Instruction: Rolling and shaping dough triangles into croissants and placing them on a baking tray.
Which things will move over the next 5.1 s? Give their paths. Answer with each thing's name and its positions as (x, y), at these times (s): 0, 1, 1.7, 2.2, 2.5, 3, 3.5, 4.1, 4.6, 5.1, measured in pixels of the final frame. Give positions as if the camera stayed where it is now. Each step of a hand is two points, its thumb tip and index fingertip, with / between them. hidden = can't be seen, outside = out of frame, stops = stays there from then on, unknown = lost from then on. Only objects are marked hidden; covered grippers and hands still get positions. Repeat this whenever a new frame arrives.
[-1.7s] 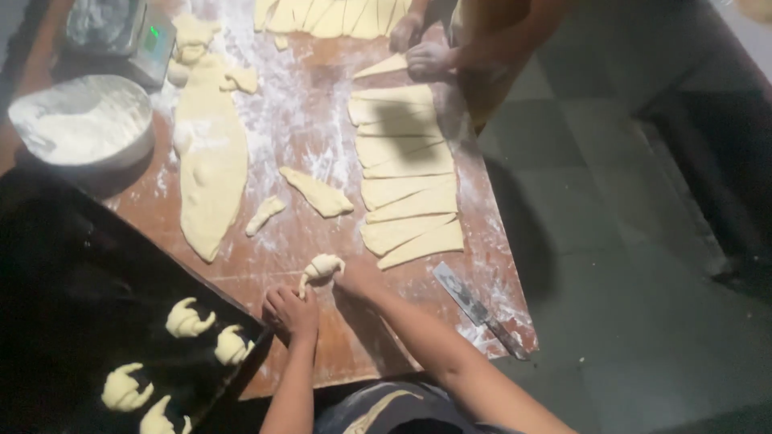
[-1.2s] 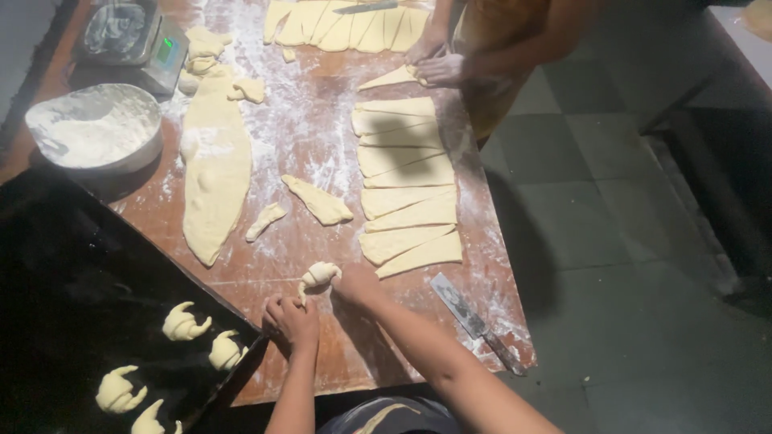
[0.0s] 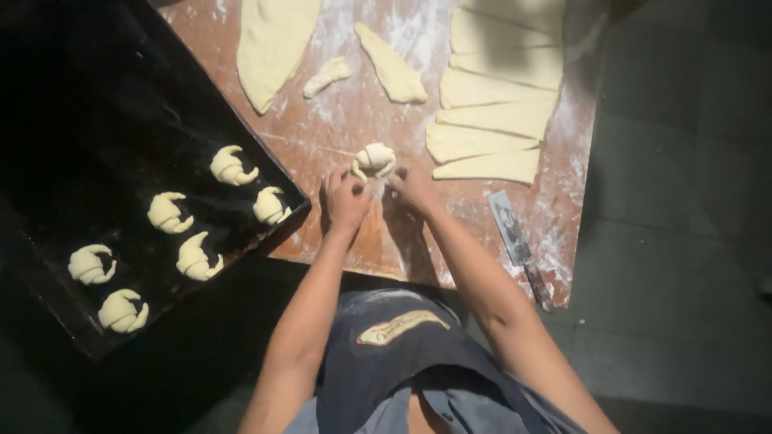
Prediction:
left hand: (365, 187)/(358, 182) (365, 177)/(361, 173) (369, 178)/(365, 172) (368, 191)/(367, 178) (362, 196)/(365, 187) (364, 204)/(368, 193) unknown
right hand: (394, 171)/(399, 170) (379, 170)/(376, 166) (379, 173)/(377, 168) (381, 182)/(377, 176) (404, 230)/(403, 222) (412, 238)/(411, 228) (456, 221)/(467, 205) (453, 241)/(450, 204) (392, 257)/(395, 231) (369, 212)/(369, 178)

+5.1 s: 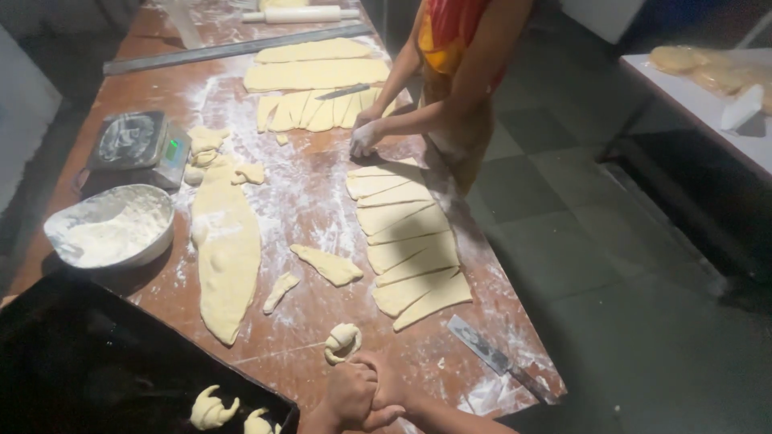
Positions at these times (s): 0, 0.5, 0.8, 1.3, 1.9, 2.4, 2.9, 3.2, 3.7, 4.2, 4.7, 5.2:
shaped croissant: (343, 340) (343, 340) (343, 340) (341, 343) (340, 347) (341, 343) (233, 348) (170, 371) stops
left hand: (400, 414)/(372, 402) (351, 398)/(340, 392) (316, 361)/(320, 371) (329, 389)/(329, 393) outside outside outside outside outside outside outside outside
right hand: (361, 400)/(349, 369) (317, 400)/(314, 385) (314, 356)/(308, 357) (345, 344)/(331, 327) (348, 353)/(319, 337) (348, 350)/(324, 333) (238, 338)/(214, 340) (172, 354)/(147, 377) (181, 365)/(144, 394) (191, 381)/(186, 373) (189, 365)/(184, 371) (169, 353)/(159, 352)

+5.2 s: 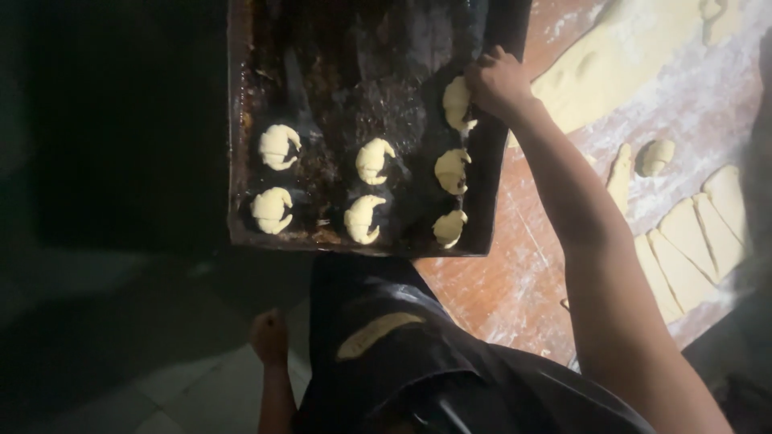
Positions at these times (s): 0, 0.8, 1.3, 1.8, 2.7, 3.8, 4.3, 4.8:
shaped croissant: (655, 157) (655, 157) (649, 147) (649, 138) (390, 93) stops
left hand: (275, 306)/(275, 319) (327, 300)/(322, 299) (347, 327)/(344, 326) (328, 325)/(327, 333) (281, 357)/(277, 341) outside outside outside
right hand: (474, 87)/(472, 76) (670, 220)/(676, 213) (647, 157)/(635, 141) (648, 143)/(644, 132) (447, 99)/(413, 71) outside outside outside

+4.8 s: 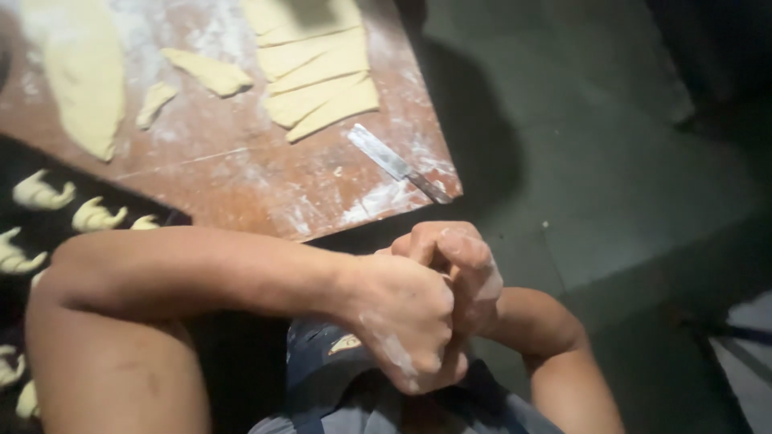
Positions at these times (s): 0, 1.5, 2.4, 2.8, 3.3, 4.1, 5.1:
dough triangle: (339, 108) (339, 108) (339, 108) (333, 118) (273, 176) (267, 193) (268, 194)
wide-bladed knife: (396, 163) (396, 163) (396, 163) (396, 163) (396, 163) (386, 164) (323, 236)
left hand: (423, 360)/(422, 340) (427, 273)/(409, 267) (303, 176)/(298, 166) (303, 151)/(297, 142) (217, 149)/(220, 146) (290, 234)/(282, 223) (290, 228)/(277, 223)
right hand: (453, 243)/(433, 286) (357, 250)/(330, 213) (375, 112)/(378, 107) (369, 109)/(379, 104) (325, 194)/(326, 170) (402, 185)/(405, 163) (345, 264)/(346, 251)

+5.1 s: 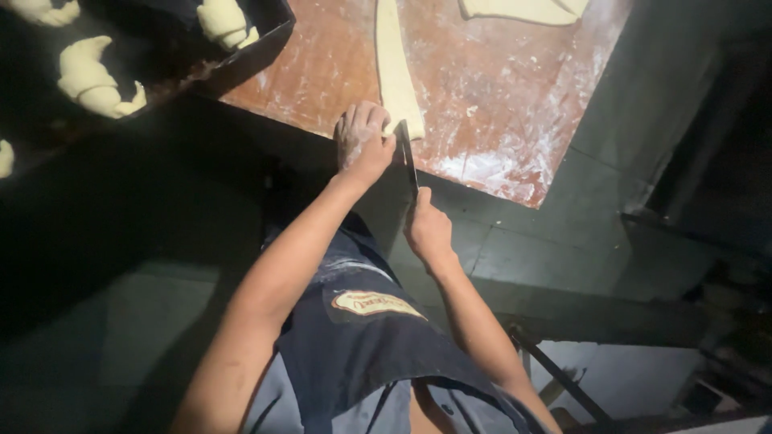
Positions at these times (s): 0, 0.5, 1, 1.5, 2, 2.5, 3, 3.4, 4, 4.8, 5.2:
wide-bladed knife: (409, 163) (448, 173) (488, 123) (478, 119) (497, 75) outside (470, 98) (496, 118) stops
small dough piece: hidden hidden hidden hidden hidden hidden outside (474, 65) (440, 125) (401, 146) hidden
left hand: (392, 136)/(387, 122) (389, 138)/(385, 123) (374, 155)/(378, 137) outside outside outside outside (463, 68)/(460, 64) (442, 135)/(429, 102) (392, 152)/(389, 141) (387, 137)/(389, 127)
right hand: (411, 204)/(420, 194) (443, 214)/(450, 207) (494, 155)/(496, 147) (488, 148)/(493, 141) (496, 101)/(502, 100) outside (479, 112)/(485, 106) (499, 115)/(505, 98) (447, 139)/(451, 121) (421, 157)/(416, 148) (409, 137)/(408, 120)

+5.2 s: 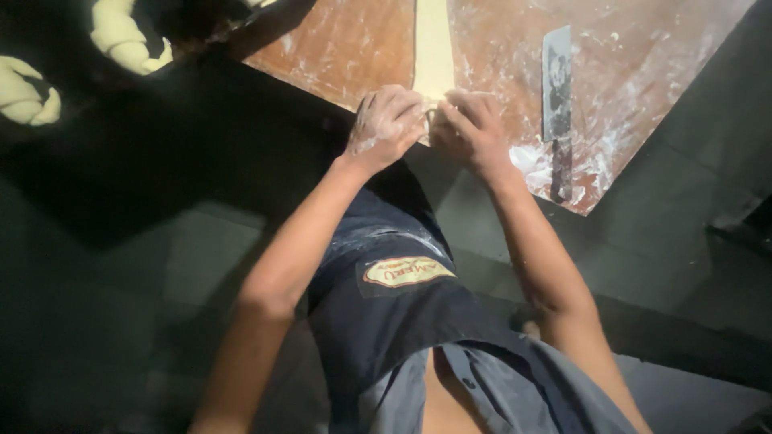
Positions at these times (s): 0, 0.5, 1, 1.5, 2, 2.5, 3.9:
left hand: (418, 119)/(421, 108) (407, 124)/(417, 115) (411, 117)/(415, 103) (416, 130)/(405, 115) (407, 111)/(402, 112) (410, 124)/(403, 102) (418, 159)/(417, 120)
right hand: (446, 120)/(444, 102) (441, 134)/(439, 117) (445, 124)/(441, 117) (443, 132)/(439, 116) (444, 119)/(445, 111) (445, 132)/(450, 112) (427, 152)/(443, 116)

